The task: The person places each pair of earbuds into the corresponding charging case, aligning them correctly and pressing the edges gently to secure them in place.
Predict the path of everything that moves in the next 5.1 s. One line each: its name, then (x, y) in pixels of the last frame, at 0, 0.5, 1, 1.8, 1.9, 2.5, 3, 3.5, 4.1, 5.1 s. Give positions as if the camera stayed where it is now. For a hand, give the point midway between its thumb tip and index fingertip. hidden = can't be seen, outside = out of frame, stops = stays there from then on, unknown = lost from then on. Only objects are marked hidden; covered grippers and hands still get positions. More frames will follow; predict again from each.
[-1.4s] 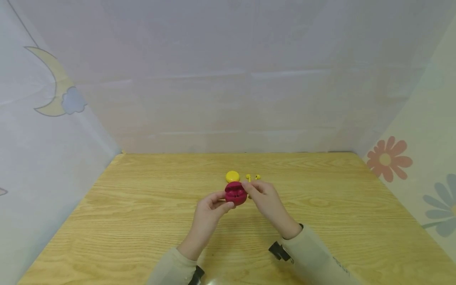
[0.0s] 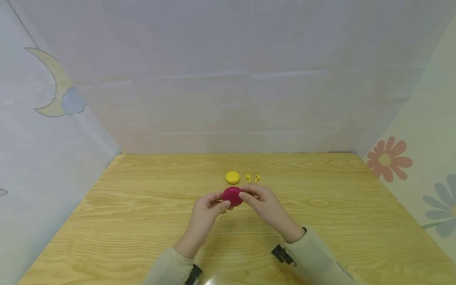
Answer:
magenta earbud charging case: (232, 196) (229, 196) (223, 197) (214, 202) (213, 203) (208, 205) (205, 207) (202, 209) (198, 211) (197, 218)
left hand: (234, 199) (231, 197) (224, 199) (215, 204) (215, 205) (210, 206) (206, 208) (203, 211) (200, 215) (197, 223)
right hand: (241, 195) (240, 197) (234, 203) (226, 208) (225, 208) (220, 209) (216, 211) (213, 215) (209, 219) (208, 225)

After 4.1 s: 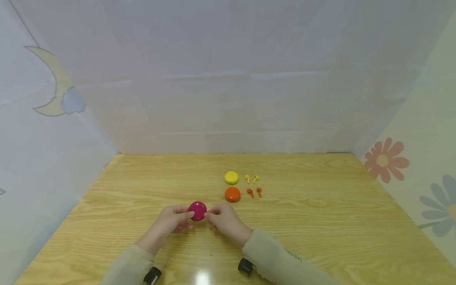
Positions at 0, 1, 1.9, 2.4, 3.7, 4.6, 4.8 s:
left hand: (199, 214) (196, 223) (195, 223) (195, 222) (190, 223) (193, 209) (200, 207)
right hand: (208, 219) (207, 224) (208, 225) (208, 225) (210, 225) (230, 218) (232, 214)

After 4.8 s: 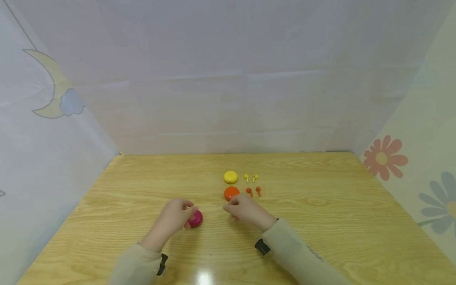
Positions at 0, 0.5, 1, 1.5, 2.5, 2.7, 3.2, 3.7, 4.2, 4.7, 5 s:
left hand: (199, 207) (208, 201) (214, 201) (220, 199) (226, 197) (227, 197) (227, 196) (232, 196) (237, 198) (236, 195) (236, 193)
right hand: (231, 213) (237, 207) (240, 205) (242, 199) (246, 193) (245, 194) (243, 197) (243, 198) (241, 199) (242, 197) (242, 194)

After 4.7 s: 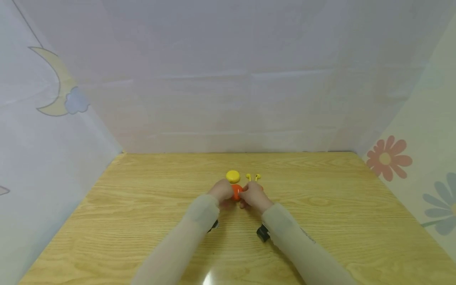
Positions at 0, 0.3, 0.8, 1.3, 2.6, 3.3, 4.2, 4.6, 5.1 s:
right hand: (244, 196) (244, 194) (246, 191) (247, 192) (249, 187) (248, 185) (249, 182) (255, 183) (259, 183)

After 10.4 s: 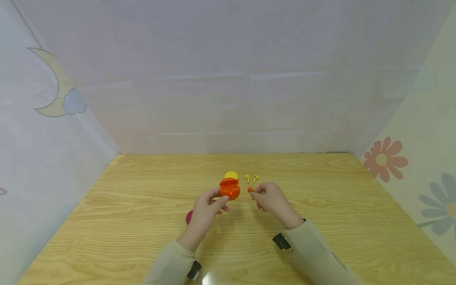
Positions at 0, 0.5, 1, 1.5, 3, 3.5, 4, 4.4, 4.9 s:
orange earbud: (250, 190) (249, 188) (244, 187) (235, 186) (230, 188) stops
right hand: (256, 198) (256, 196) (250, 194) (241, 193) (237, 195) (237, 195) (247, 189) (256, 186) (261, 185)

